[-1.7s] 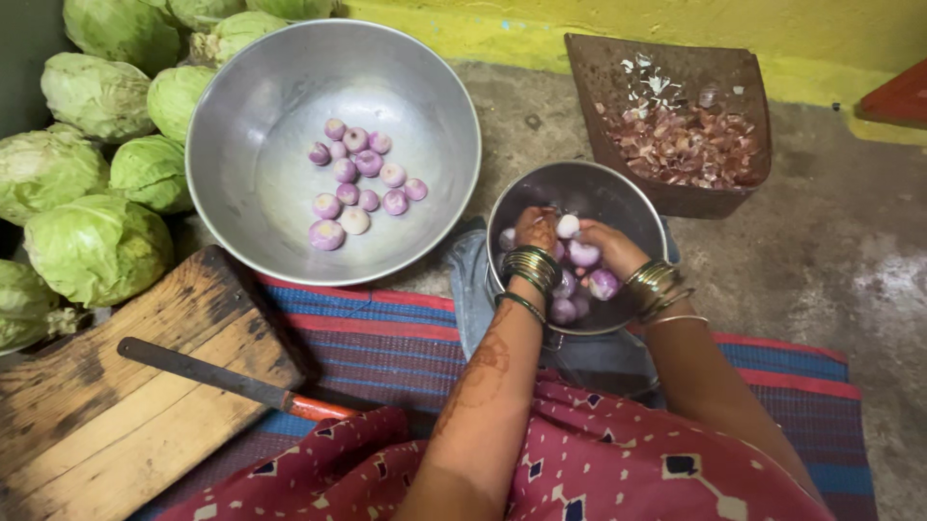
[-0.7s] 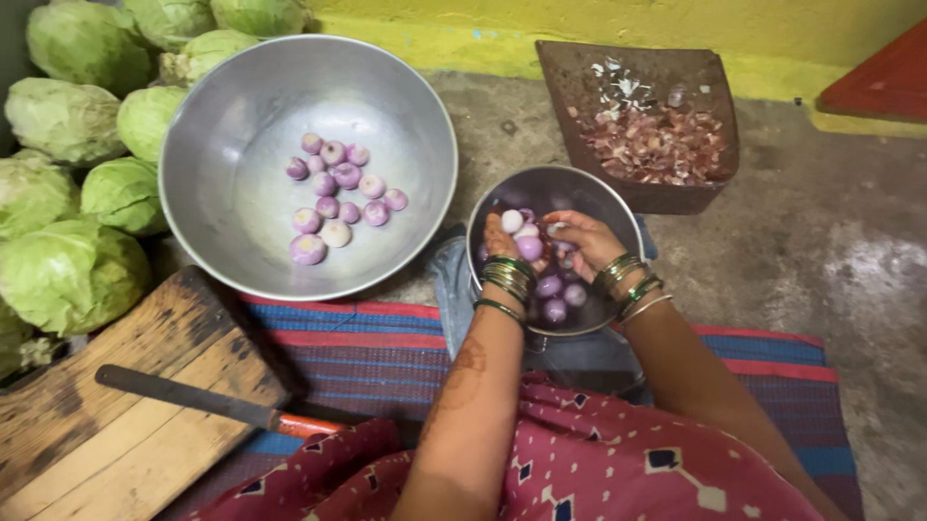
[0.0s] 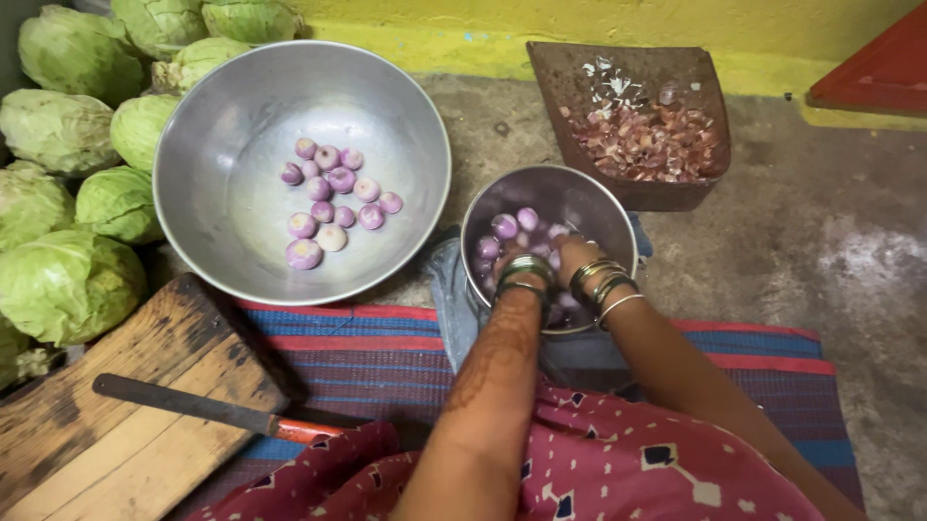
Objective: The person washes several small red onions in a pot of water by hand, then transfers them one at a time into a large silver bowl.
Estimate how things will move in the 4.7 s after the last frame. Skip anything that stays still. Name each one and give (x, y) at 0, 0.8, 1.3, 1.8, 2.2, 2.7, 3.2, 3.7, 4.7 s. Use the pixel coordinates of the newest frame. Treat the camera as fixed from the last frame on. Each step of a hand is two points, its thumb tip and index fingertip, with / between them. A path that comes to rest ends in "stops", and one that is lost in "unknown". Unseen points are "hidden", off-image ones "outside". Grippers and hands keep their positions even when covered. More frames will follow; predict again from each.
handful of small peeled red onions: (512, 230) (513, 220) (513, 222) (517, 223) (519, 224) (522, 225) (557, 254) (559, 253) (523, 216)
left hand: (545, 250)/(521, 236) (530, 215)/(521, 220) (531, 214)/(520, 209) (543, 262)/(528, 248) (546, 238)/(524, 220) (518, 206)/(527, 202) (550, 226)/(563, 225) (550, 221)/(567, 221) (492, 197)/(513, 190)
right hand: (552, 268)/(553, 240) (566, 222)/(569, 210) (579, 207)/(559, 229) (546, 276)/(542, 257) (546, 263)/(549, 245) (556, 233)/(562, 227) (599, 216)/(575, 198) (588, 204)/(578, 203) (535, 250)/(529, 259)

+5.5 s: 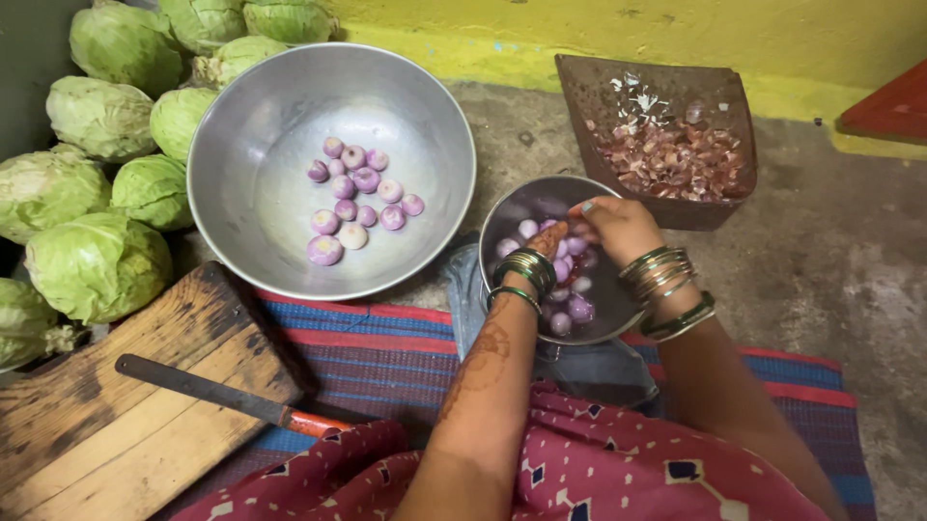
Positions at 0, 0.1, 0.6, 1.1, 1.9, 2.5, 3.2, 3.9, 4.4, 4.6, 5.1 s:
handful of small peeled red onions: (562, 253) (560, 253) (566, 247) (560, 253) (564, 249) (577, 265) (541, 208) (364, 211) (332, 205) stops
left hand: (571, 222)/(587, 218) (569, 220)/(583, 218) (570, 218)/(580, 218) (568, 216)/(571, 220) (569, 223)/(571, 220) (581, 233)/(586, 224) (543, 167)/(532, 163) (334, 193)/(347, 186) (562, 197)/(561, 189) (586, 241)/(577, 217) (542, 230)/(536, 221)
right hand: (587, 209)/(575, 215) (583, 212)/(578, 207) (578, 229)/(580, 212) (571, 240)/(571, 215) (572, 234)/(581, 222) (599, 226)/(598, 236) (559, 260)/(568, 227) (544, 308)/(555, 266) (577, 225)/(579, 228) (589, 217)/(585, 225) (565, 244)/(560, 251)

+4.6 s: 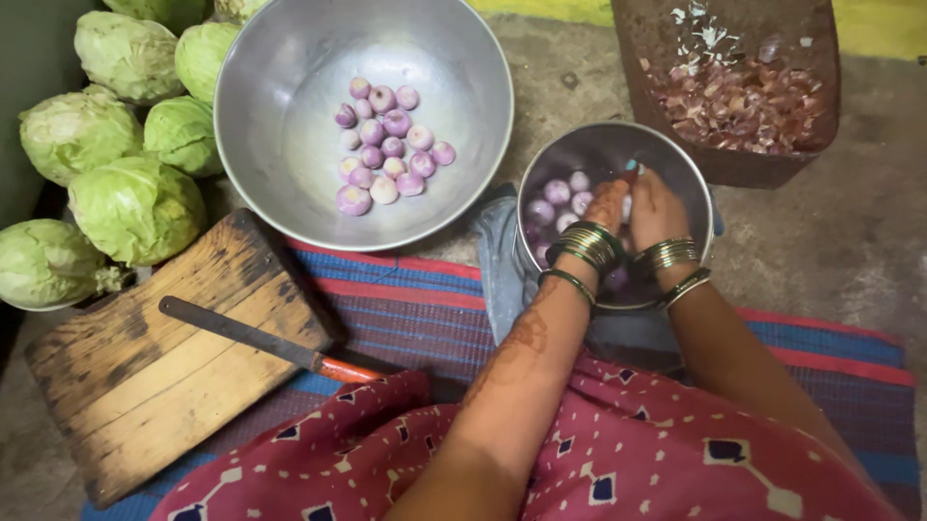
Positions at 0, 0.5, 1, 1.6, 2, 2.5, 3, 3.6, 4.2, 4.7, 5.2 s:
small peeled red onion: hidden hidden hidden hidden hidden hidden hidden (595, 218) (606, 190) stops
left hand: (632, 202)/(624, 176) (584, 189)/(578, 180) (577, 176)/(592, 177) (569, 179)/(580, 174) (568, 174)/(576, 164) (576, 184)/(571, 188) (586, 217)/(575, 205) (590, 231)/(591, 194) (604, 214)/(604, 170) (595, 203)/(590, 166) (593, 206)/(598, 167)
right hand: (639, 175)/(633, 185) (609, 205)/(602, 212) (603, 181)/(584, 183) (604, 203)/(609, 179) (591, 246)/(598, 227) (601, 205)/(604, 199) (597, 215)/(603, 201) (602, 208)/(603, 202) (650, 155)/(597, 175) (603, 187)/(602, 161) (620, 169)/(606, 163)

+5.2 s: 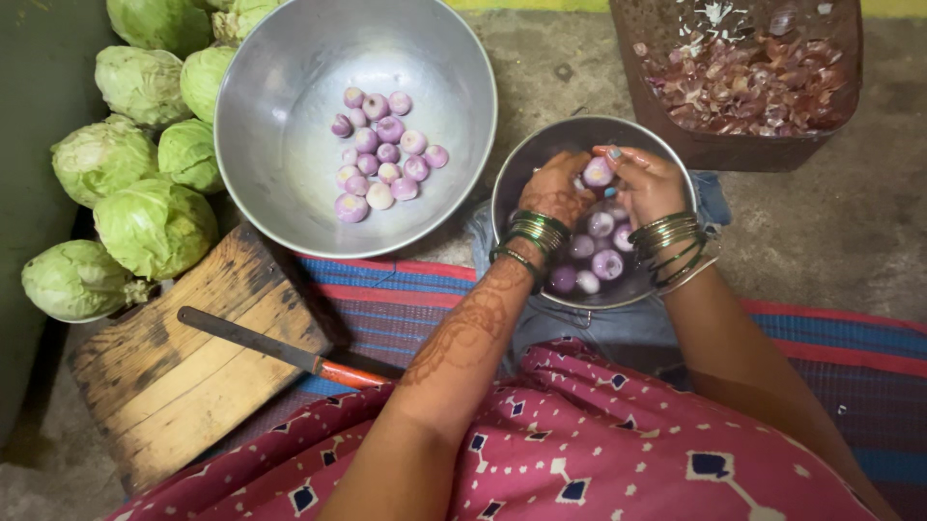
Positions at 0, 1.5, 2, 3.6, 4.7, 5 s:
small peeled red onion: (598, 172) (575, 167) (586, 171) (567, 153) (430, 126) (430, 126)
handful of small peeled red onions: hidden hidden hidden hidden (597, 181) (573, 194)
left hand: (588, 196)/(591, 155) (548, 186)/(558, 138) (576, 196)/(587, 157) (572, 173)/(565, 135) (594, 202)/(593, 152) (559, 171)/(569, 168)
right hand: (613, 156)/(599, 150) (579, 181)/(582, 146) (583, 187)/(604, 166) (736, 49)/(753, 15) (619, 172)/(594, 166) (608, 163)/(597, 183)

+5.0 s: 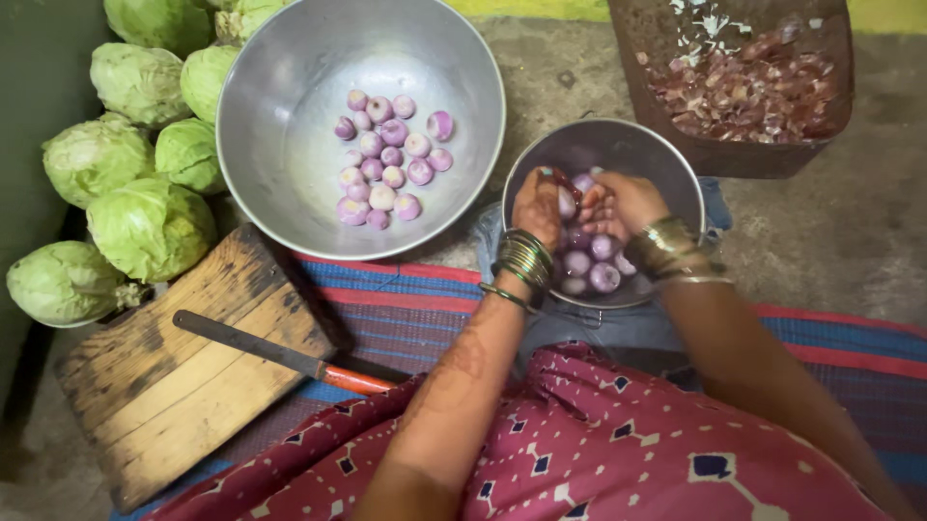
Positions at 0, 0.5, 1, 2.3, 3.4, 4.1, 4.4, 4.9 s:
handful of small peeled red onions: (566, 201) (554, 209) (565, 208) (571, 204) (577, 217) (573, 200) (573, 210) (564, 199)
left hand: (553, 179)/(562, 175) (544, 184)/(553, 174) (563, 184)/(570, 190) (564, 188)/(567, 184) (572, 196)/(577, 186) (585, 212)/(575, 187) (564, 177)/(566, 186) (542, 171)/(563, 164)
right hand: (599, 172)/(589, 191) (569, 198)/(573, 212) (598, 150)/(584, 164) (593, 251)/(590, 224) (600, 189)/(593, 183) (627, 151)/(571, 167) (617, 171)/(596, 183) (570, 224)/(575, 220)

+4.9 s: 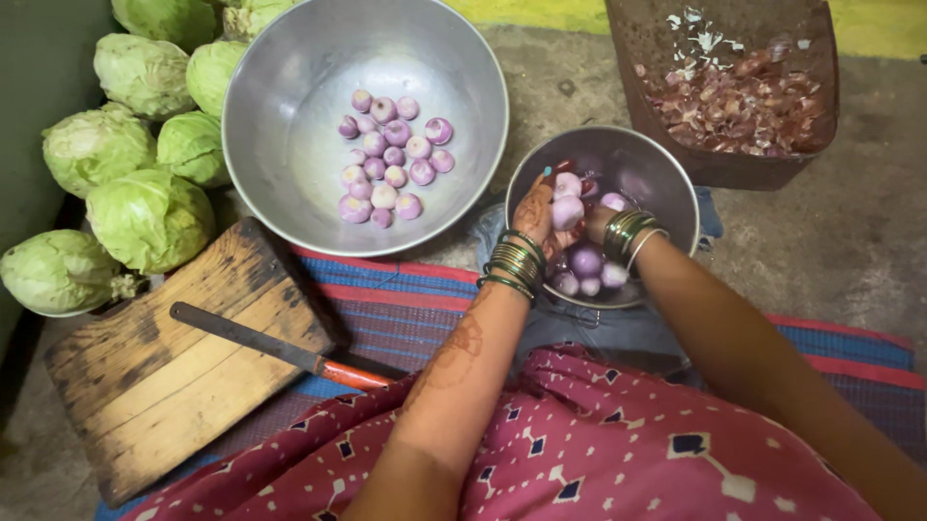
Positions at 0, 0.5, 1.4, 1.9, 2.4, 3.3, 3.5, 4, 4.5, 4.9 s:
handful of small peeled red onions: (566, 200) (577, 219) (569, 207) (567, 198) (565, 189) (569, 203) (565, 213) (564, 183) (406, 183) (406, 183)
left hand: (546, 172)/(567, 166) (570, 179)/(581, 186) (562, 182)/(574, 182) (572, 187)/(565, 173) (555, 172)/(559, 168) (552, 187)/(567, 181) (549, 187)/(572, 186) (548, 160)/(559, 155) (476, 157)/(444, 132) (594, 189)/(587, 187)
right hand: (570, 225)/(575, 223) (585, 143)/(573, 163) (606, 172)/(595, 191) (589, 193)/(592, 202) (579, 220)/(588, 181) (607, 247)/(603, 226) (614, 193)/(609, 186) (584, 217)/(589, 206) (582, 220)/(583, 219) (626, 168)/(615, 180)

